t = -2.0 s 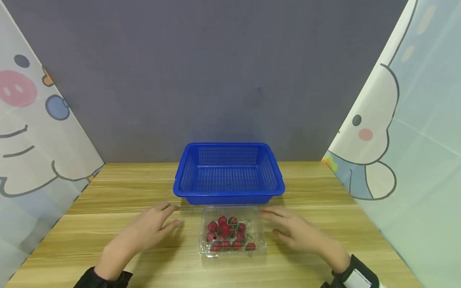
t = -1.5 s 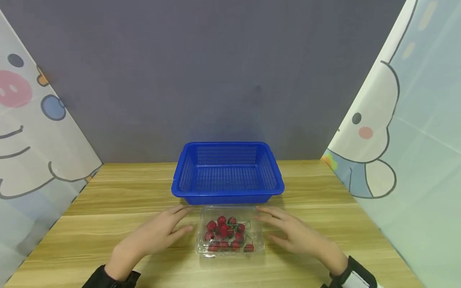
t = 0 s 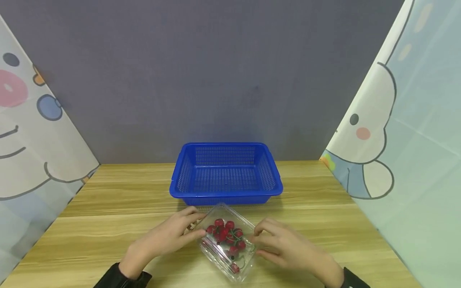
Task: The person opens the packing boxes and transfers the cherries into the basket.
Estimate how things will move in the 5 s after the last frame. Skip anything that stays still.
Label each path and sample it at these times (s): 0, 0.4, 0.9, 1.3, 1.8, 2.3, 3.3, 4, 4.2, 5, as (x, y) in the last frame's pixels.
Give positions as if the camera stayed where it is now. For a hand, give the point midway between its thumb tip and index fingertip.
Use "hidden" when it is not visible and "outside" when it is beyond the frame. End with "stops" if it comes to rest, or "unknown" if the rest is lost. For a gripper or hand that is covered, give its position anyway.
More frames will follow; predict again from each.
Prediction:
left hand: (204, 229) (205, 227) (206, 224) (208, 224) (210, 222) (212, 222) (205, 223) (207, 236) (206, 241) (207, 245)
right hand: (252, 254) (249, 258) (245, 265) (243, 270) (239, 273) (214, 277) (206, 287) stops

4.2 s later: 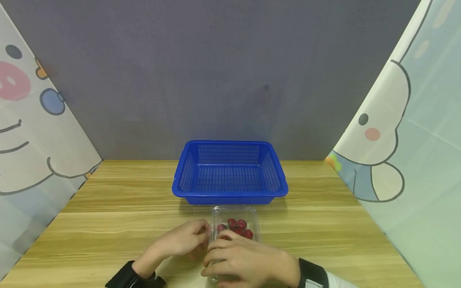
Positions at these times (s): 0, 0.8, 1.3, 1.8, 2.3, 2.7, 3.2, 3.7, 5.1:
right hand: outside outside (209, 287) (212, 284) (213, 284) (218, 278) (233, 266) (241, 267) (296, 232)

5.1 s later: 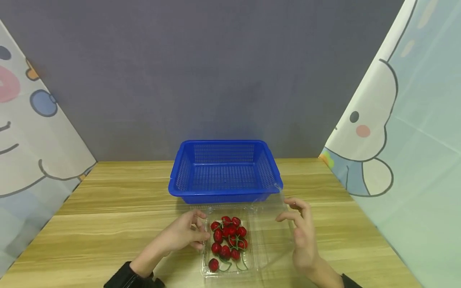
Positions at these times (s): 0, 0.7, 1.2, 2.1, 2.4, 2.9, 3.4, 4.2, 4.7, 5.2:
left hand: (206, 232) (203, 232) (201, 232) (201, 232) (201, 233) (201, 233) (200, 232) (205, 227) (216, 225) (218, 226)
right hand: (290, 227) (296, 219) (297, 220) (290, 230) (289, 232) (287, 237) (285, 231) (251, 229) (237, 246) (233, 257)

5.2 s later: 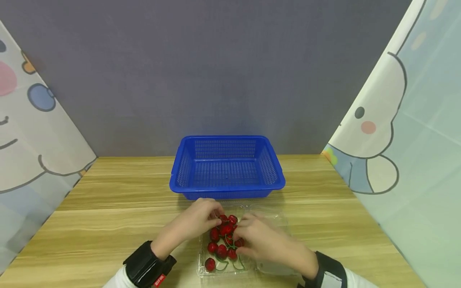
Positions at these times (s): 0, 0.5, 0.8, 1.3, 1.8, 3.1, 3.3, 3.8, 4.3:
pair of red cherries: (228, 219) (228, 220) (228, 220) (227, 220) (227, 219) (223, 191) (221, 188) (217, 179) (216, 173)
pair of red cherries: hidden hidden hidden hidden (229, 239) (234, 244) (234, 244) (235, 245) (237, 247)
left hand: (220, 224) (220, 225) (220, 225) (221, 221) (219, 216) (212, 190) (212, 185) (208, 175) (210, 168)
right hand: (235, 255) (231, 256) (230, 256) (231, 251) (230, 239) (232, 242) (232, 243) (233, 245) (236, 244)

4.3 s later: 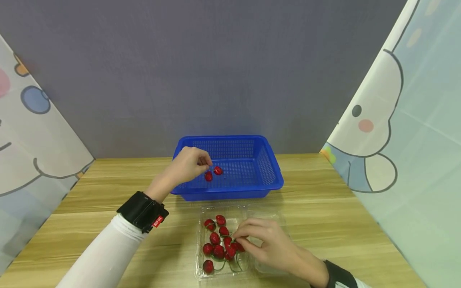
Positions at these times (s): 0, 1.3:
left hand: (207, 169) (199, 162)

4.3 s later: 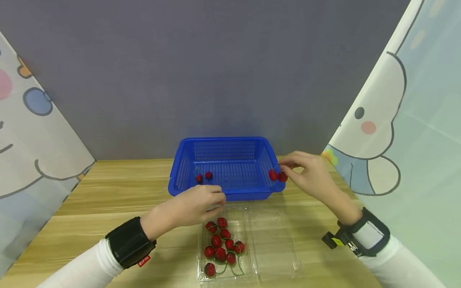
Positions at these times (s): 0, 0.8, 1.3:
pair of red cherries: (277, 175) (262, 160) (252, 154)
left hand: (220, 213) (213, 228) (216, 233)
right hand: (282, 168) (262, 151) (248, 145)

